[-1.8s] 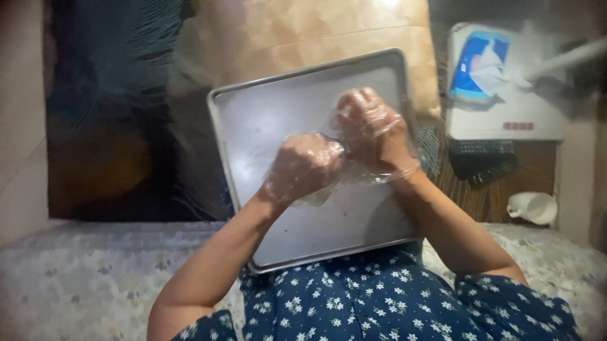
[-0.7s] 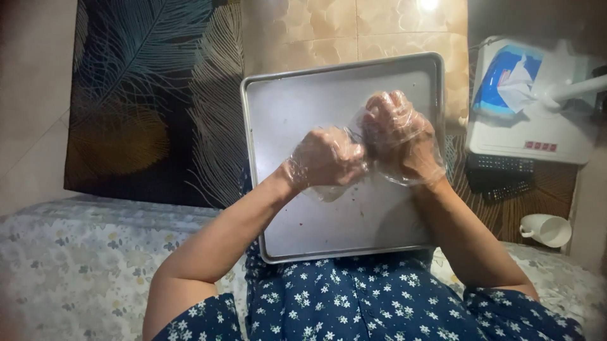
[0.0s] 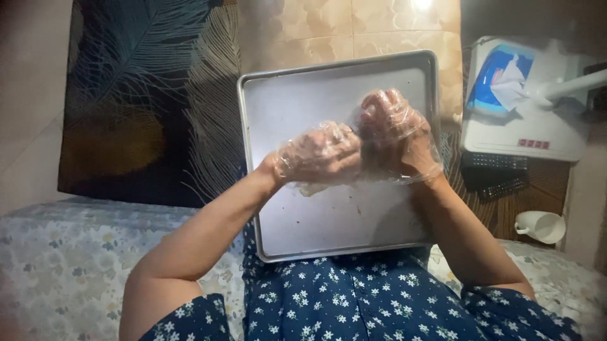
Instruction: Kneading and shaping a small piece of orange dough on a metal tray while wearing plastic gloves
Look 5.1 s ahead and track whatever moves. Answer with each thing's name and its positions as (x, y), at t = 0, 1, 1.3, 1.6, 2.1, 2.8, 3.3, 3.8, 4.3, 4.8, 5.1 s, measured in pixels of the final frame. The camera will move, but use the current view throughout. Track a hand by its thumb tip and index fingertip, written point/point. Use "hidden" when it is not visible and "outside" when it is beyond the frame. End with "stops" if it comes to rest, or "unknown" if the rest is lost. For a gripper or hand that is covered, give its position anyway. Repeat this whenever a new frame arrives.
orange dough: hidden hidden (346, 168) (346, 168) (346, 168) (363, 154) (371, 148) (364, 147) (374, 146) (334, 140) (335, 144)
left hand: (348, 156)/(357, 152) (345, 144)/(349, 125) (328, 106)/(298, 68) (360, 89)/(331, 46) (376, 120)/(338, 44) (368, 174)/(362, 156) (377, 153)/(350, 154) (344, 171)/(342, 160) (366, 159)/(352, 154) (297, 113)/(325, 102) (286, 109)/(311, 102)
right hand: (362, 120)/(372, 118) (365, 128)/(363, 120) (337, 207)/(345, 150) (354, 158)/(353, 155) (343, 180)/(333, 181) (350, 200)/(351, 198) (356, 173)/(347, 161) (371, 169)/(353, 145) (394, 161)/(369, 132) (330, 182)/(330, 135) (322, 162)/(336, 154)

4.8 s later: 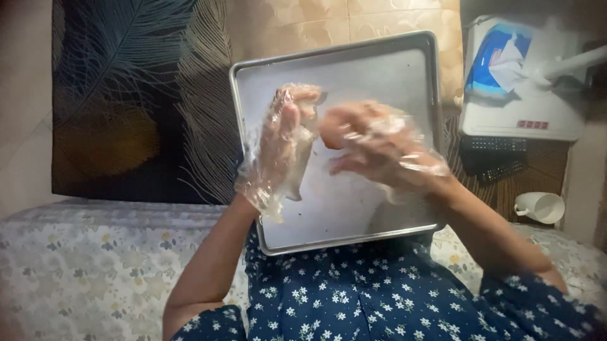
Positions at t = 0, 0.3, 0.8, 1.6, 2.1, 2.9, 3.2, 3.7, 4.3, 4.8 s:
orange dough: (332, 131) (334, 135) (340, 146) (338, 121) hidden hidden hidden (323, 146) (325, 148) (327, 150)
left hand: (293, 104)/(321, 91) (281, 100)/(306, 92) (275, 92)/(307, 92) (271, 88)/(306, 86) (270, 90)/(303, 85) (270, 93)/(303, 89) (269, 90)/(305, 89) (269, 88)/(303, 86) (269, 87)/(302, 85) (260, 86)/(297, 85)
right hand: (329, 174)/(327, 125) (320, 154)/(333, 144) (347, 145)/(339, 148) (321, 140)/(338, 138) (324, 192)/(319, 153) (339, 171)/(328, 157) (351, 153)/(337, 142) (310, 157)/(331, 151) (311, 178)/(314, 146) (309, 151)/(320, 150)

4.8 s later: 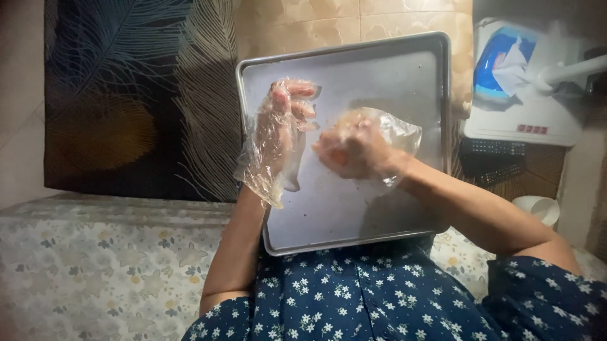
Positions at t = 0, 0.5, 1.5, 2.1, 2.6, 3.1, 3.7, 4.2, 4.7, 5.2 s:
orange dough: (339, 154) (350, 168) (362, 154) (356, 155) (351, 156) hidden hidden (382, 138) (373, 143) (332, 144)
left hand: (273, 87)/(309, 86) (283, 91)/(314, 89) (280, 86)/(312, 88) (293, 87)/(320, 93) (288, 88)/(320, 91) (293, 87)/(315, 91) (288, 89)/(318, 94) (385, 175)/(369, 161) (368, 140)/(354, 143) (359, 170)/(327, 88)
right hand: (317, 153)/(329, 152) (346, 188)/(343, 162) (355, 164)/(346, 158) (316, 134)/(327, 119) (356, 148)/(348, 137) (313, 169)/(313, 164) (339, 166)/(350, 162) (373, 161)/(364, 162) (385, 135)/(376, 130) (334, 170)/(326, 142)

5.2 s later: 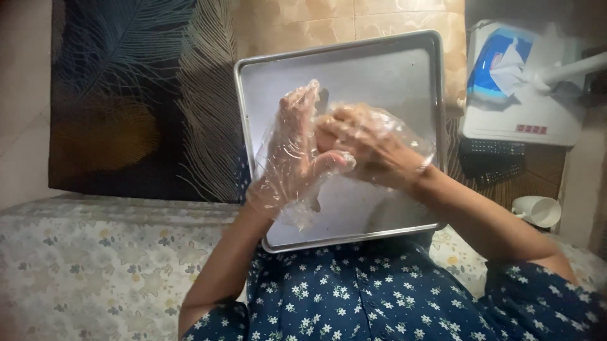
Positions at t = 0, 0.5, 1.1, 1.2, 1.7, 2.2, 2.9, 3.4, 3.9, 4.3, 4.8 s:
orange dough: (325, 140) (333, 130) hidden hidden hidden hidden (327, 138) (327, 138) (319, 132) (330, 141) (345, 154)
left hand: (346, 162)/(317, 84) (335, 151)/(311, 81) (338, 145)/(319, 87) (333, 140)/(317, 86) (330, 148)/(319, 90) (330, 138)/(319, 86) (388, 210)/(356, 145) (441, 216)/(432, 185) (367, 198)/(357, 197) (306, 143)/(303, 146) (342, 174)/(344, 123)
right hand: (327, 167)/(319, 139) (332, 149)/(323, 131) (323, 166)/(327, 151) (332, 162)/(327, 140) (329, 156)/(327, 141) (327, 174)/(323, 160) (361, 115)/(348, 67) (393, 161)/(390, 76) (310, 156)/(315, 132) (337, 151)/(343, 145) (383, 164)/(387, 160)

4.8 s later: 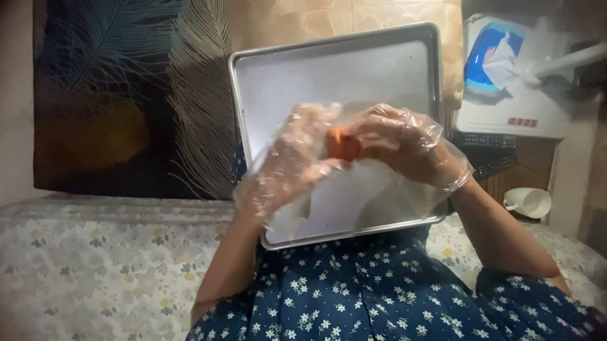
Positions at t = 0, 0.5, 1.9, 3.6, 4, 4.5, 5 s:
orange dough: (342, 144) (392, 110) (345, 112) (358, 142) (343, 131) (338, 122) (351, 125)
left hand: (339, 164)/(342, 111) (379, 144)/(368, 142) (293, 99)/(291, 79) (294, 86)/(290, 85) (335, 141)/(332, 93) (322, 141)/(324, 130) (334, 129)/(337, 109)
right hand: (381, 153)/(385, 149) (385, 120)/(391, 110) (346, 108)/(335, 104) (363, 126)/(364, 137) (353, 159)/(357, 145) (335, 132)/(328, 113) (347, 128)/(337, 108)

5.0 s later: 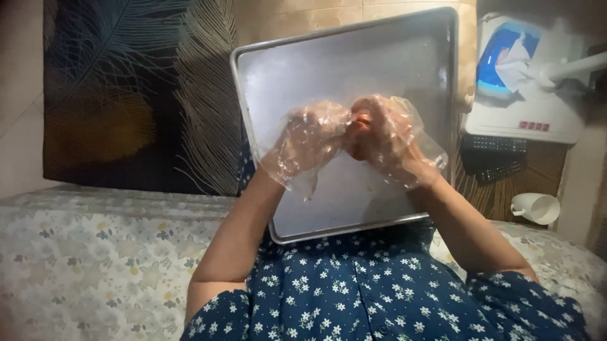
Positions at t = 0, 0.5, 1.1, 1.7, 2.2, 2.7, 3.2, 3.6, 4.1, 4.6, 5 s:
orange dough: (358, 128) (356, 132) (354, 137) (357, 141) (360, 145) (352, 143) (346, 142) hidden hidden hidden hidden
left hand: (341, 131)/(345, 111) (320, 129)/(326, 108) (306, 126)/(313, 104) (325, 137)/(318, 112) (340, 155)/(326, 108) (337, 142)/(324, 112) (313, 137)/(319, 109) (290, 126)/(302, 100) (278, 111)/(301, 95) (290, 136)/(311, 116) (329, 124)/(323, 109)
right hand: (354, 131)/(345, 111) (325, 151)/(330, 132) (376, 133)/(375, 141) (319, 140)/(338, 146) (350, 160)/(358, 156) (338, 177)/(334, 150) (318, 148)/(342, 146) (337, 169)/(331, 152) (337, 138)/(325, 142) (361, 162)/(358, 155) (333, 153)/(350, 148)

